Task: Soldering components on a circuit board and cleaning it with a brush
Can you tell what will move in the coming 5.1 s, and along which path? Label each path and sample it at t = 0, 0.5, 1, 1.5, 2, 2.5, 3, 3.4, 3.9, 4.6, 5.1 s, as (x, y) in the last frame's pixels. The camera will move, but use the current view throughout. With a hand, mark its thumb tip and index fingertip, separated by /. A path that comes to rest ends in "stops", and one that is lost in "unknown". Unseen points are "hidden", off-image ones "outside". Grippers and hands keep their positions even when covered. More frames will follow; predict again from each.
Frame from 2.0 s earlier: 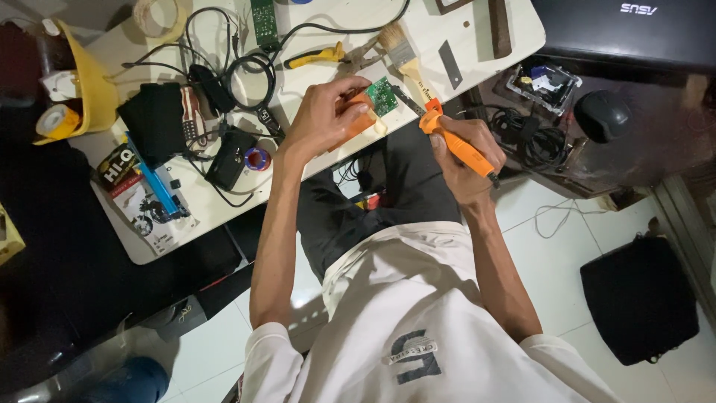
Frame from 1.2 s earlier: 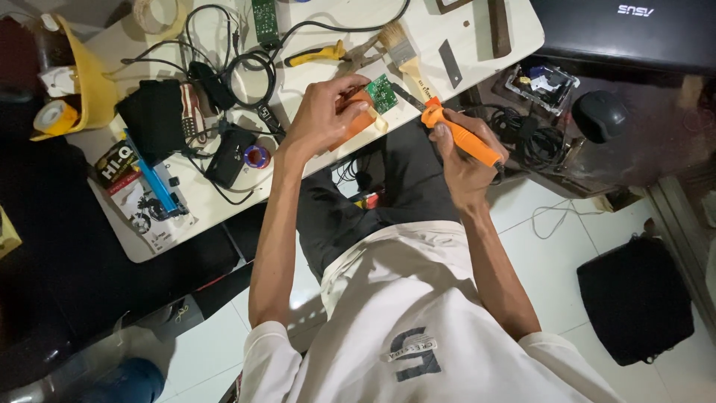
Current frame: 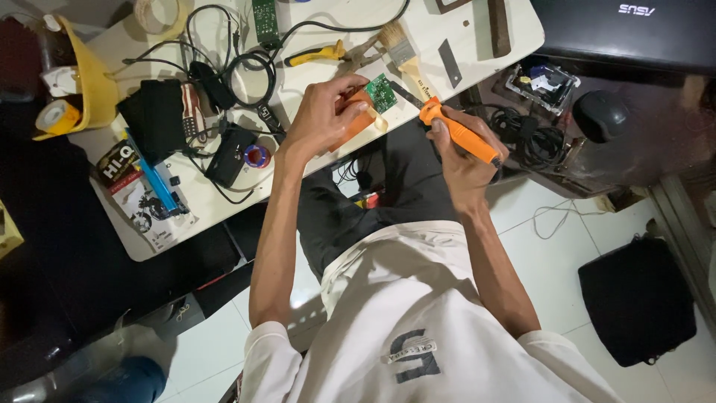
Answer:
orange soldering iron: (437, 118) (437, 113) (442, 105) (438, 104) (430, 116) (432, 116) (457, 113) (452, 109) (440, 125) stops
right hand: (439, 120)/(444, 113) (434, 120)/(440, 106) (442, 105)/(445, 100) (437, 104)/(440, 101) (426, 126)/(433, 109) (430, 120)/(434, 113) (465, 122)/(467, 109) (460, 117)/(459, 104) (447, 131)/(448, 123) (442, 130)/(443, 118) (440, 129)/(442, 119)

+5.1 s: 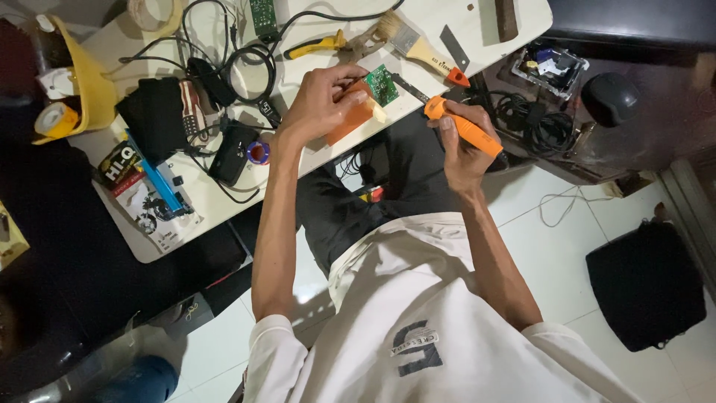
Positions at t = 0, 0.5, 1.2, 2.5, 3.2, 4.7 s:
orange soldering iron: (442, 111) (441, 111) (447, 104) (435, 97) (432, 102) (421, 98)
right hand: (448, 118)/(449, 107) (447, 119)/(448, 106) (455, 102)/(452, 98) (439, 99)/(439, 93) (430, 109)/(436, 98) (411, 109)/(415, 97)

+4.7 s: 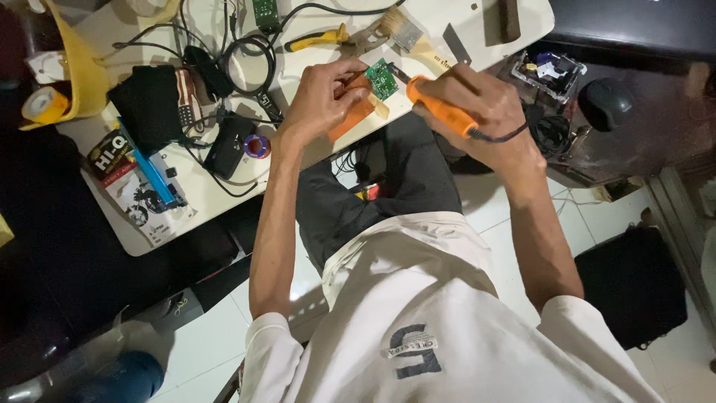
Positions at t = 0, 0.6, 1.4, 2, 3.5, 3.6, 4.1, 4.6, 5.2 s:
orange soldering iron: (426, 95) (435, 87) (476, 97) (526, 94) (546, 82) (541, 82) (512, 79) (507, 81) (514, 83)
green circuit board taped to a copper plate: (369, 93) (370, 93) (369, 93) (391, 33) hidden hidden hidden outside outside
left hand: (363, 92)/(371, 73) (364, 93)/(369, 68) (365, 90)/(370, 70) (384, 38)/(371, 3) unknown
right hand: (416, 106)/(421, 93) (429, 92)/(435, 86) (486, 105)/(487, 93) (541, 105)/(541, 93) (554, 95)/(562, 79) (552, 94)/(556, 78) (525, 88)/(525, 74) (520, 87)/(520, 76) (526, 88)/(526, 77)

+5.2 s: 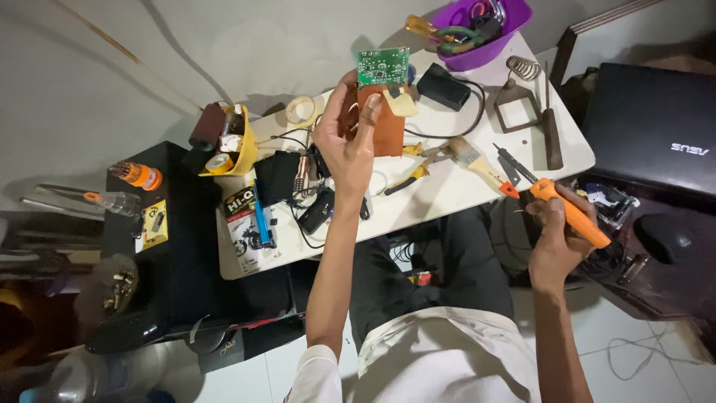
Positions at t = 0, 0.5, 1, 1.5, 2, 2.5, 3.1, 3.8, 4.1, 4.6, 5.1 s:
orange soldering iron: (548, 194) (552, 189) (554, 192) (523, 206) (501, 212) (497, 210) (495, 213) (491, 213) (491, 213) (486, 216) (503, 209)
green circuit board taped to a copper plate: (383, 92) (398, 115) (411, 138) (436, 187) (439, 190) (436, 191) (433, 196) stops
left hand: (376, 98)/(360, 72) (389, 120)/(379, 96) (405, 141)/(400, 117) (433, 192)/(436, 173) (436, 194)/(440, 180) (434, 193)/(439, 179) (434, 197)/(434, 182) stops
right hand: (558, 199)/(559, 191) (561, 198)/(565, 189) (567, 201)/(570, 192) (526, 212)/(531, 200) (504, 214)/(509, 204) (496, 216)/(503, 207) (498, 217)/(502, 213) (491, 218)/(497, 213) (491, 219)/(496, 214) (484, 220)/(489, 215) (507, 215)/(512, 208)

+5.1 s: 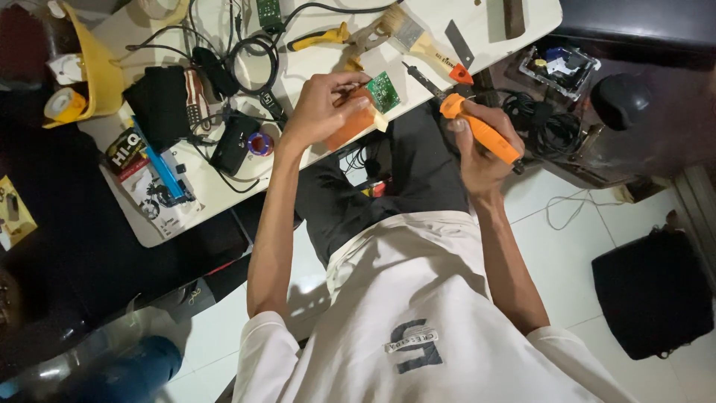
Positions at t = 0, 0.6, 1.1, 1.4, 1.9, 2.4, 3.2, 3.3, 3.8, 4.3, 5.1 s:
orange soldering iron: (458, 110) (484, 101) (521, 98) (580, 103) (625, 113) (612, 113) (507, 110) (507, 109) (492, 110) (480, 113) (473, 115)
gray utility knife blade: (460, 44) (460, 44) (460, 44) (460, 44) (470, 50) (439, 52) (376, 57) (379, 61) (373, 64) (371, 67) (371, 71)
left hand: (367, 104)/(371, 79) (364, 104)/(377, 76) (359, 63)/(372, 40) (452, 37)/(461, 29) (471, 61)/(460, 48) (444, 4)/outside (377, 52)/(365, 29) (380, 58)/(375, 38) (372, 59)/(363, 44) (371, 63)/(367, 51) (367, 70)/(371, 64)
right hand: (463, 118)/(468, 106) (493, 109)/(496, 99) (530, 105)/(531, 95) (593, 113)/(594, 102) (630, 125)/(633, 114) (623, 124)/(628, 112) (520, 117)/(520, 109) (519, 117)/(517, 107) (505, 116)/(505, 107) (490, 118)/(490, 110) (483, 119)/(483, 111)

